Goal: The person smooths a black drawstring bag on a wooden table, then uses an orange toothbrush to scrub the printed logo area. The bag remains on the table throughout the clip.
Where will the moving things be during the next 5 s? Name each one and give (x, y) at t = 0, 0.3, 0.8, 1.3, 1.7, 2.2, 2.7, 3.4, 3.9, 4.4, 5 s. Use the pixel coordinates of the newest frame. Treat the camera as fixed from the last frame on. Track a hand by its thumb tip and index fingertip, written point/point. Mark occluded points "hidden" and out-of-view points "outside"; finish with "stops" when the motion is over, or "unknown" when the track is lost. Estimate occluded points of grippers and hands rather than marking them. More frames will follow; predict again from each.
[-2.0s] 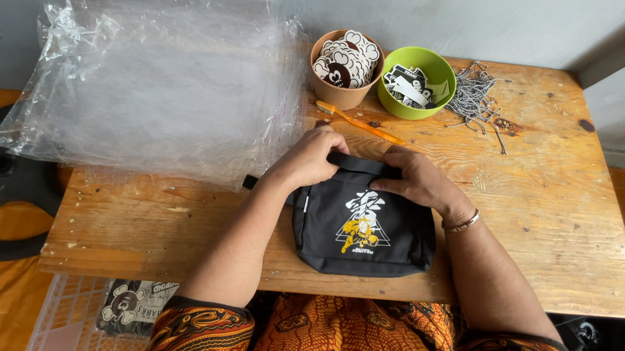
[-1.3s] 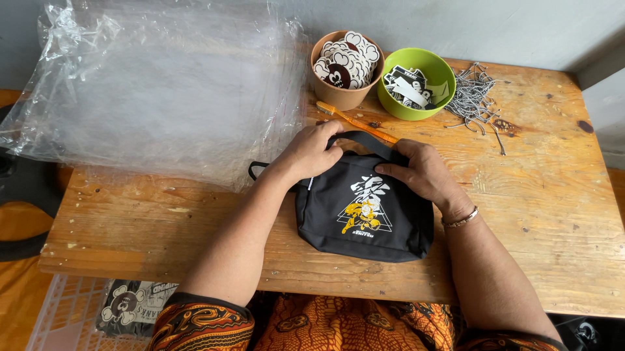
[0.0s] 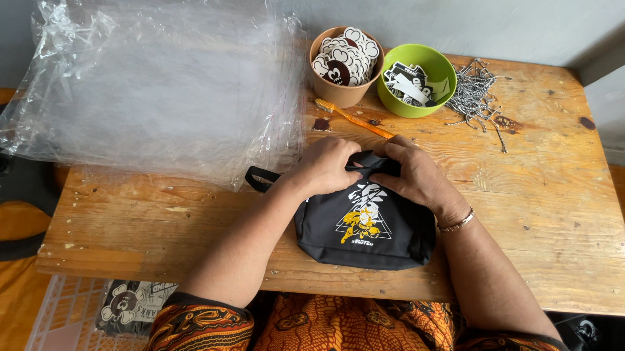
black printed pouch bag: (365, 212) (365, 214) (363, 222) (362, 219) (362, 218) (364, 220) (371, 222) (372, 226) (366, 221) (372, 216) (371, 213)
left hand: (357, 175)/(358, 163) (361, 174)/(364, 157) (362, 177)/(368, 147) (358, 181)/(354, 159) (367, 167)/(355, 149) (378, 192)/(373, 178) (387, 182)/(377, 176) (384, 191)/(372, 174) (373, 181)/(363, 163) (348, 158)/(346, 161) (350, 154)/(344, 157)
right hand: (371, 181)/(374, 157) (362, 186)/(367, 167) (361, 192)/(382, 184) (368, 188)/(377, 176) (370, 163)/(372, 163) (387, 147)/(381, 146) (378, 172)/(368, 164) (378, 179)/(376, 173) (371, 190)/(371, 165) (376, 175)/(376, 167) (376, 170)/(374, 159)

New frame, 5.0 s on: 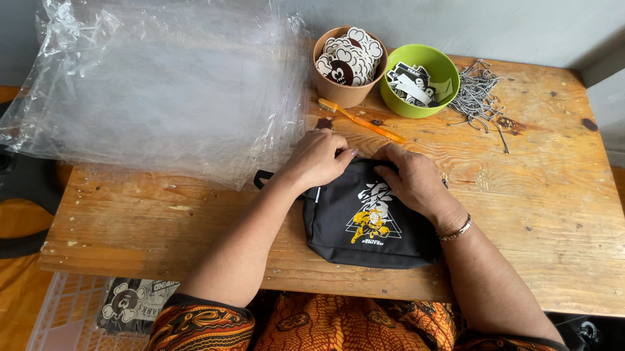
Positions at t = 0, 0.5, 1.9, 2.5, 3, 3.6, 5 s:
left hand: (353, 154)/(346, 156) (370, 179)/(354, 156) (356, 163)/(352, 155) (360, 156)/(353, 159) (368, 162)/(356, 155) (367, 169)/(357, 155) (405, 213)/(375, 149)
right hand: (379, 170)/(376, 158) (377, 170)/(377, 160) (380, 158)/(385, 156) (376, 159)/(380, 157) (377, 159)/(386, 169) (382, 170)/(381, 162) (374, 189)/(374, 185)

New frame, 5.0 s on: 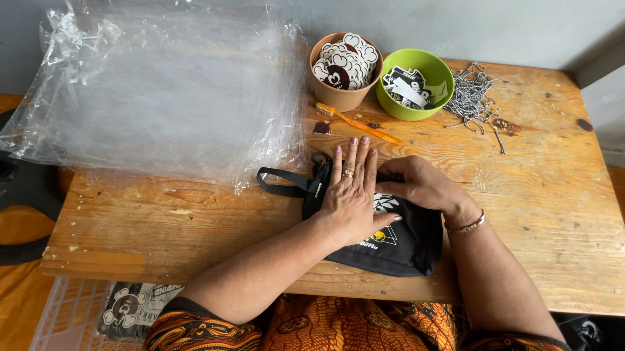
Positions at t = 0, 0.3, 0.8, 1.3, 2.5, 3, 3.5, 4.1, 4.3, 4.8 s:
black printed pouch bag: (375, 216) (377, 217) (375, 217) (374, 208) (381, 205) (387, 211) (385, 215) stops
left hand: (402, 214)/(372, 151) (401, 219)/(374, 155) (372, 185)/(346, 134) (364, 164)/(344, 129) (344, 144)/(337, 145) (360, 159)/(352, 156) (362, 168)/(353, 163) (365, 169)/(359, 160) (373, 161)/(349, 148) (352, 156)/(342, 157)
right hand: (372, 190)/(372, 187) (376, 187)/(376, 180) (380, 185)/(379, 176) (381, 176)/(382, 169) (389, 172)/(387, 164) (374, 171)/(373, 163) (375, 175)/(375, 164) (368, 177)/(361, 162) (368, 172)/(359, 158) (370, 170)/(364, 158)

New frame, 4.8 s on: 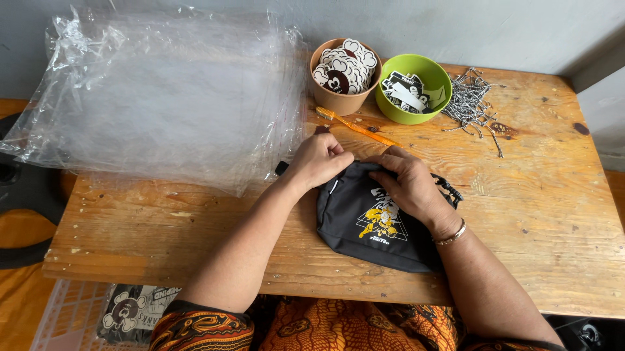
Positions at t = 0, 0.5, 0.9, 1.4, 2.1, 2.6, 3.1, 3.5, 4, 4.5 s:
black printed pouch bag: (382, 215) (382, 217) (382, 216) (381, 217) (381, 218) (376, 222) (378, 225) (374, 226) (373, 228) (373, 232)
left hand: (353, 159)/(342, 160) (349, 176)/(346, 165) (358, 167)/(352, 157) (345, 164)/(346, 159) (354, 176)/(349, 170) (361, 192)/(357, 176) (362, 189)/(356, 178) (360, 193)/(351, 178) (362, 168)/(352, 176) (349, 178)/(348, 175)
right hand: (370, 173)/(364, 161) (369, 178)/(361, 167) (372, 175)/(365, 165) (362, 187)/(364, 165) (368, 190)/(373, 168) (372, 192)/(375, 175) (381, 167)/(385, 186) (363, 190)/(362, 177) (360, 203)/(360, 183) (363, 201)/(362, 186)

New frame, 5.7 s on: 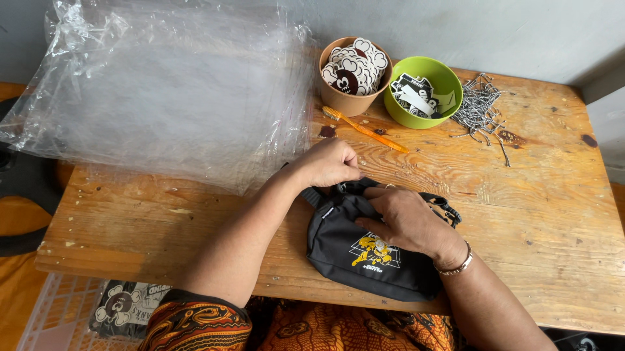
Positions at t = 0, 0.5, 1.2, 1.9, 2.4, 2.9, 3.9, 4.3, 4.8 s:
black printed pouch bag: (375, 241) (380, 245) (376, 214) (370, 210) (372, 205) (368, 211) (371, 203) stops
left hand: (362, 177)/(355, 179) (367, 174)/(361, 180) (359, 167)/(350, 164) (360, 151)/(347, 155) (357, 149)/(344, 153) (358, 149)/(346, 155) (346, 148)/(343, 142) (407, 199)/(390, 162) (406, 211)/(389, 157)
right hand: (361, 222)/(371, 221) (362, 216)/(374, 214) (387, 189)/(390, 178) (392, 179)/(391, 170) (420, 165)/(416, 161) (393, 186)/(407, 189) (401, 171)/(401, 168) (400, 170)/(404, 164) (400, 162)/(406, 156)

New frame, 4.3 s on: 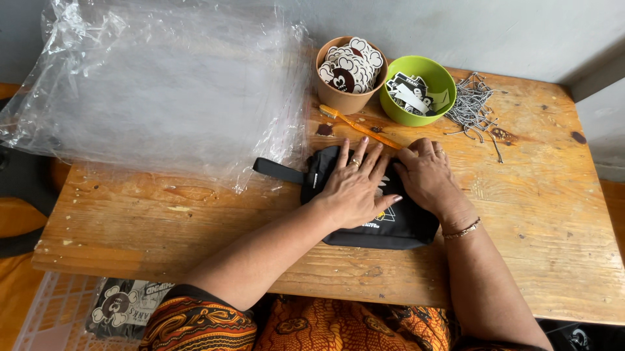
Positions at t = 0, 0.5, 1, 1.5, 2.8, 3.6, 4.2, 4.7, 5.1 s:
left hand: (402, 193)/(385, 158) (401, 206)/(384, 153) (396, 200)/(386, 154) (395, 204)/(386, 151) (387, 199)/(374, 150) (386, 191)/(377, 145) (385, 192)/(365, 141) (385, 198)/(360, 158) (379, 193)/(356, 167)
right hand: (395, 167)/(398, 162) (395, 159)/(401, 153) (363, 170)/(390, 143) (404, 158)/(408, 149) (368, 175)/(394, 140) (381, 199)/(411, 160) (382, 193)/(417, 159) (368, 134)/(362, 121) (373, 128)/(373, 123)

